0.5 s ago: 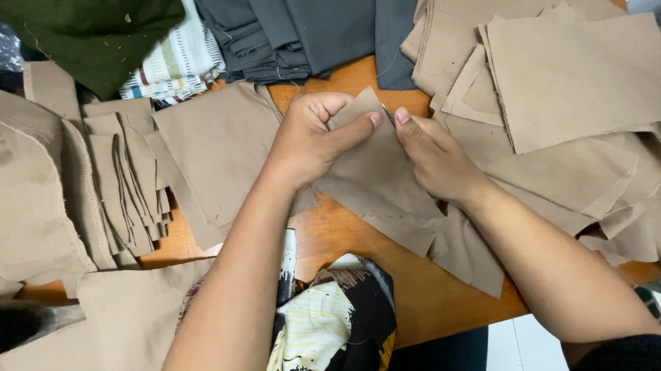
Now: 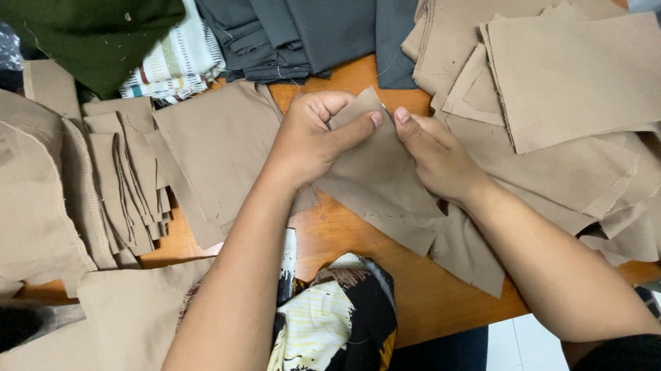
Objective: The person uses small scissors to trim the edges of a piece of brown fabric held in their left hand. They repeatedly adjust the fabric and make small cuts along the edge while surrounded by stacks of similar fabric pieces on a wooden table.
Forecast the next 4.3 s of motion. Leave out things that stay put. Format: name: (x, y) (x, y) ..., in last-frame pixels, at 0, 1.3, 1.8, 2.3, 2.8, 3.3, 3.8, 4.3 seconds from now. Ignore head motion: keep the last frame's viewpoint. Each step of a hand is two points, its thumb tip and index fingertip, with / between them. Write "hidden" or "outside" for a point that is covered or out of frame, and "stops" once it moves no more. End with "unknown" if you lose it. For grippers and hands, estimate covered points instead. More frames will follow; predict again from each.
small black scissors: (393, 120) (392, 118) (406, 137) (409, 138) (408, 137) (401, 131) (399, 130) (407, 138)
left hand: (373, 118)/(371, 126) (378, 123)/(375, 130) (379, 115)/(383, 112) (388, 125)/(384, 121) (389, 123)/(383, 123) (387, 125)/(385, 123) (389, 125)/(386, 123) (391, 130)/(389, 123)
right hand: (406, 116)/(375, 150) (407, 112)/(381, 151) (405, 106)/(379, 147) (411, 109)/(387, 143) (412, 107)/(389, 144) (409, 105)/(386, 151) (409, 104)/(385, 150) (415, 104)/(394, 144)

